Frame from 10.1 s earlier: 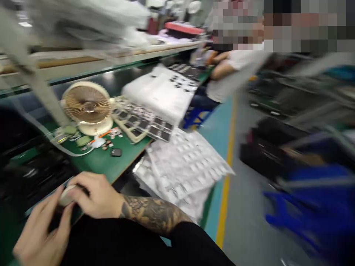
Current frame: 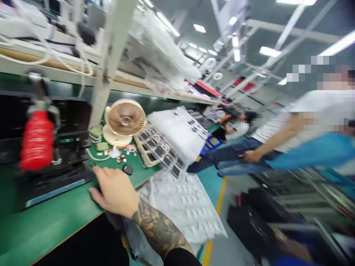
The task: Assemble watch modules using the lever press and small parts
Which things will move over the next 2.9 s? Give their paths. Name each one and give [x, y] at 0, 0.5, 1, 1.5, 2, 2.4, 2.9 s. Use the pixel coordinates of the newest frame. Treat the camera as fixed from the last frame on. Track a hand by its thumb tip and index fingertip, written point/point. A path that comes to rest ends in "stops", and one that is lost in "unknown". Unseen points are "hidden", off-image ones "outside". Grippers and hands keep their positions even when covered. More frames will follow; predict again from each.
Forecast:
watch module with yellow battery: hidden hidden [68, 195] [71, 195] [70, 198] [70, 198] [58, 198]
black tweezers: hidden [109, 189] [111, 179] [102, 189] [101, 188] [95, 191] [110, 184]
right hand: [90, 190]/[94, 173] [106, 196]/[101, 190] [106, 183]/[104, 178] [95, 193]/[91, 189] [93, 190]/[91, 187] [92, 194]/[90, 192] [105, 190]/[103, 189]

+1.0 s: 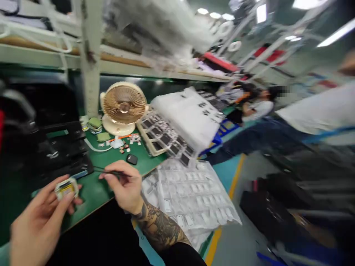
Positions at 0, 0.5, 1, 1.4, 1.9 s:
watch module with yellow battery: [67, 190] [72, 189] [71, 192] [70, 193] [58, 193]
black tweezers: [109, 172] [100, 184] [98, 182] [92, 185] [107, 177]
left hand: [76, 193]/[71, 174] [76, 192]/[76, 175] [76, 194]/[75, 175] [74, 197]/[73, 177] [51, 192]/[58, 177]
right hand: [104, 176]/[103, 171] [94, 187]/[89, 183] [92, 183]/[89, 181] [90, 189]/[89, 186] [103, 184]/[103, 183]

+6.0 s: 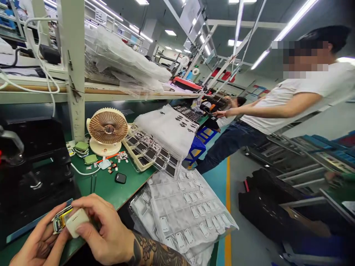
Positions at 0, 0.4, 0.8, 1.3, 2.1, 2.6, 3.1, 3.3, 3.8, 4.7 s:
watch module with yellow battery: hidden [62, 218] [58, 211] [54, 219] [57, 222] [59, 215] [52, 247] [21, 250] [28, 238] [40, 232]
cream watch back cover: [78, 222] [56, 260] [59, 236] [56, 215] [57, 219] [58, 213] [51, 245] [20, 248] [28, 235] [40, 228]
cream closed watch module: hidden hidden hidden hidden hidden hidden [23, 199] [22, 197] [30, 195] [42, 191]
right hand: [72, 234]/[71, 210] [54, 265]/[46, 254] [67, 243]/[54, 229] [66, 221]/[44, 223] [59, 221]/[58, 216] [4, 206]/outside [63, 177]/[38, 164] [51, 205]/[23, 200] [43, 200]/[34, 196] [149, 153]/[146, 151]

